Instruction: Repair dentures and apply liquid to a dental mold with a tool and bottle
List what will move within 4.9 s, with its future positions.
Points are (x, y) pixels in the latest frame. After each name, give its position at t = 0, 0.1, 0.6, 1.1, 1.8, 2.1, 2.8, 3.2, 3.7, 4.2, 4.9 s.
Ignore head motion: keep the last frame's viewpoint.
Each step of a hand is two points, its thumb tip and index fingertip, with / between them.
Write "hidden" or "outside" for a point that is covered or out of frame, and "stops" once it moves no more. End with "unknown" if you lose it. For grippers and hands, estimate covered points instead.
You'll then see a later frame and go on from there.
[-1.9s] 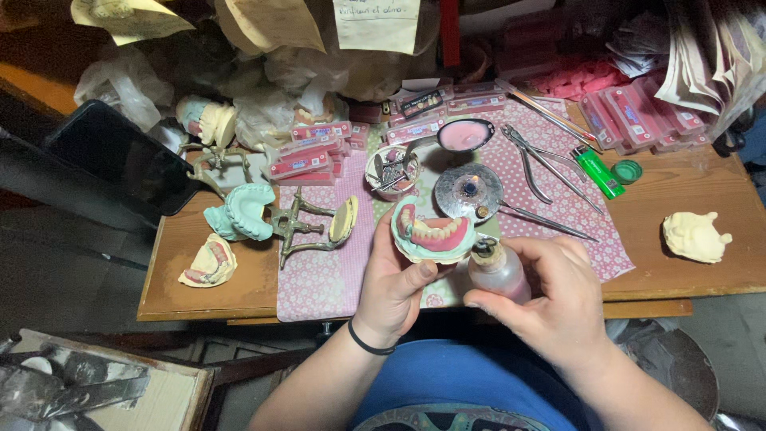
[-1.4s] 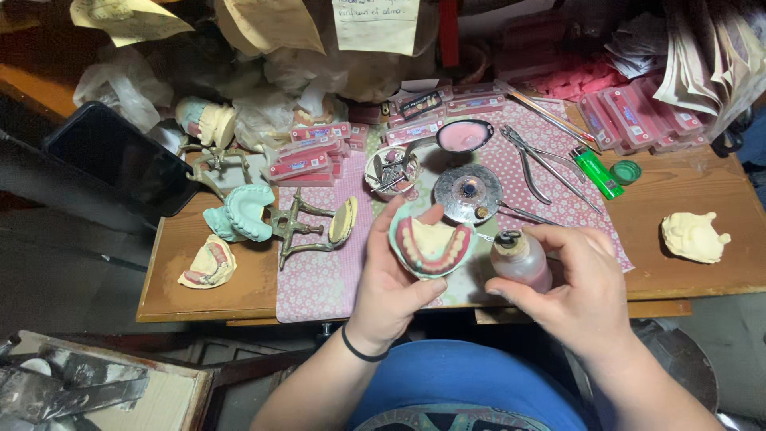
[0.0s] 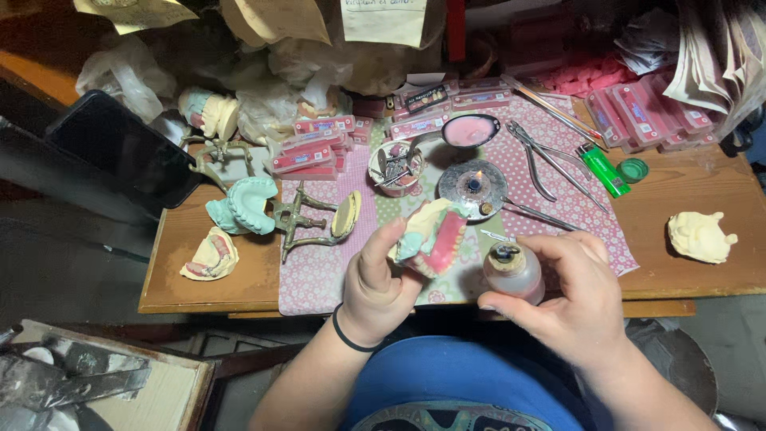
pink wax denture on plaster model: (431, 237) (429, 237) (427, 238) (426, 237) (413, 230) (422, 231) (425, 236) stops
plastic alcohol torch bottle: (513, 273) (509, 278) (499, 289) (498, 290) (653, 215) (676, 208) stops
long metal wax spatula: (567, 178) (567, 178) (567, 178) (567, 178) (567, 178) (567, 178) (553, 167) (559, 212) (561, 284) (556, 270) (552, 260)
left hand: (427, 263)/(393, 226) (428, 263)/(392, 222) (428, 265)/(383, 215) (431, 263)/(385, 212) (436, 262)/(383, 196) (443, 263)/(395, 195) (440, 263)/(402, 215) (433, 266)/(401, 218) (429, 256)/(405, 216) (422, 249)/(404, 212) (423, 251)/(407, 215)
right hand: (484, 306)/(520, 248) (478, 313)/(513, 253) (470, 332)/(502, 262) (468, 332)/(504, 264) (624, 229)/(678, 196) (656, 222)/(711, 186) (585, 191)/(584, 181) (551, 214)/(554, 216) (491, 273)/(513, 267) (483, 264)/(514, 263) (485, 264)/(512, 259)

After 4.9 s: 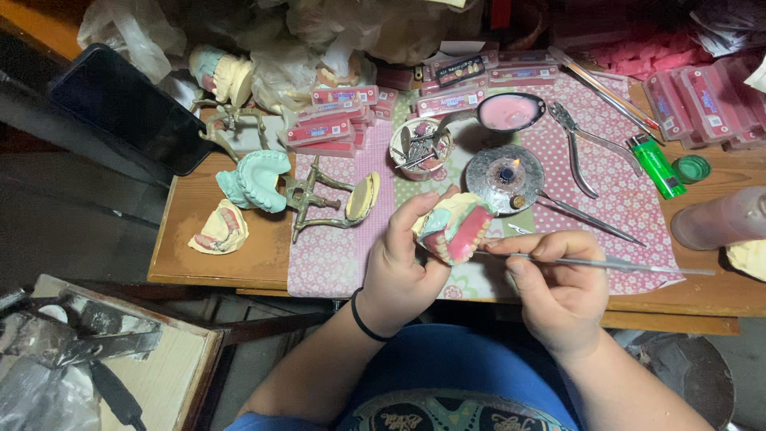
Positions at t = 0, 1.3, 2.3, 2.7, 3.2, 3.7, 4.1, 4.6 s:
pink wax denture on plaster model: (454, 227) (450, 230) (439, 224) (439, 223) (435, 218) stops
long metal wax spatula: (595, 263) (587, 292) (673, 87) (655, 80) (632, 149) (612, 181) (611, 190) (611, 190)
thin metal carving tool: (591, 220) (591, 220) (591, 220) (591, 220) (591, 220) (585, 204) (589, 210) (589, 210)
left hand: (445, 238)/(430, 199) (442, 251)/(409, 213) (445, 256)/(412, 191) (442, 254)/(411, 191) (443, 249)/(407, 182) (446, 251)/(409, 185) (453, 250)/(410, 176) (446, 254)/(409, 169)
right hand: (513, 259)/(545, 256) (504, 279)/(537, 280) (585, 105)/(599, 97) (579, 94)/(601, 89) (626, 171)/(633, 147) (626, 201)/(627, 190) (697, 224)/(689, 213) (681, 221)/outside

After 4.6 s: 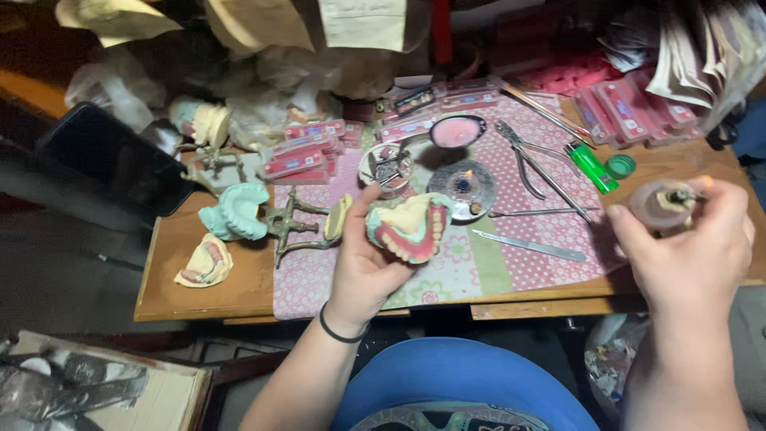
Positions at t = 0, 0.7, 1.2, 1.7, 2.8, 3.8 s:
pink wax denture on plaster model: (408, 227) (411, 231) (413, 238) (419, 244) (415, 243) (409, 234)
plastic alcohol torch bottle: (657, 210) (483, 252) (489, 246) (502, 251) (501, 268) (489, 263)
left hand: (419, 261)/(378, 188) (414, 268)/(391, 221) (420, 273)/(392, 230) (420, 284)/(395, 246) (414, 285)/(395, 204) (422, 260)/(376, 195)
right hand: (618, 212)/(697, 192) (453, 283)/(487, 225) (453, 276)/(492, 223) (468, 279)/(508, 226) (469, 301)/(505, 248) (460, 294)/(493, 239)

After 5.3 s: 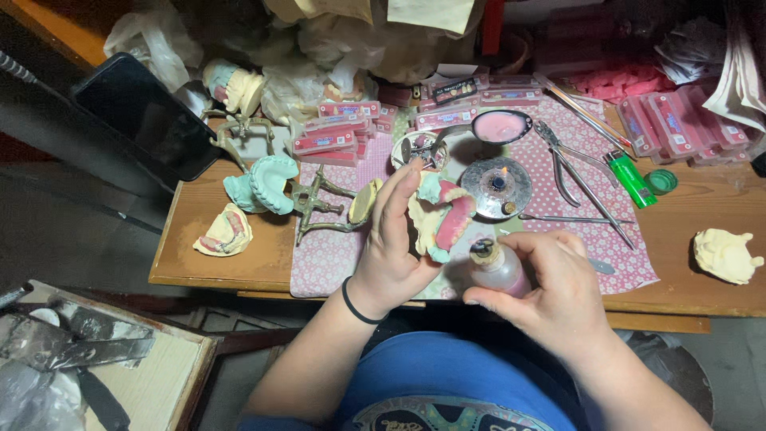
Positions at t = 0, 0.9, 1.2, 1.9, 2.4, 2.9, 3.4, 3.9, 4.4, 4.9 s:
pink wax denture on plaster model: (440, 218) (438, 212) (449, 213) (452, 215) (458, 218) (454, 217) (461, 217) (458, 220) (456, 246) (429, 245)
plastic alcohol torch bottle: (498, 268) (512, 253) (502, 262) (503, 261) (543, 251) (710, 203) (714, 207) (701, 207) stops
left hand: (454, 239)/(410, 178) (458, 252)/(413, 165) (456, 261)/(425, 173) (446, 264)/(437, 182) (437, 265)/(457, 196) (432, 260)/(444, 188) (439, 258)/(448, 191) (432, 256)/(450, 188) (419, 265)/(445, 215) (379, 289)/(377, 233)
right hand: (470, 303)/(506, 247) (478, 278)/(521, 228) (466, 294)/(506, 238) (468, 295)/(512, 234) (507, 280)/(555, 225) (665, 219)/(725, 179) (682, 218)/(731, 192) (552, 286)/(597, 250) (463, 297)/(493, 207) (428, 280)/(459, 233)

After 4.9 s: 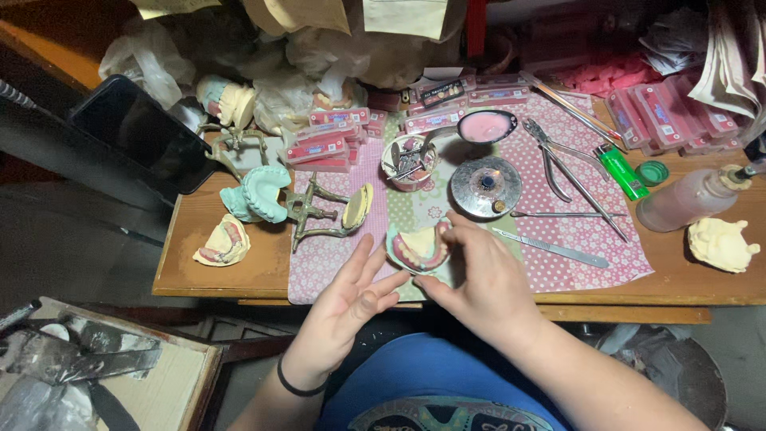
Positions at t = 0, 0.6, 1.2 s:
pink wax denture on plaster model: (419, 248) (401, 216) (404, 211)
left hand: (370, 293)/(368, 238) (367, 281)/(367, 225) (385, 297)/(381, 247)
right hand: (421, 283)/(449, 235) (418, 246)/(428, 207) (504, 249)/(506, 241)

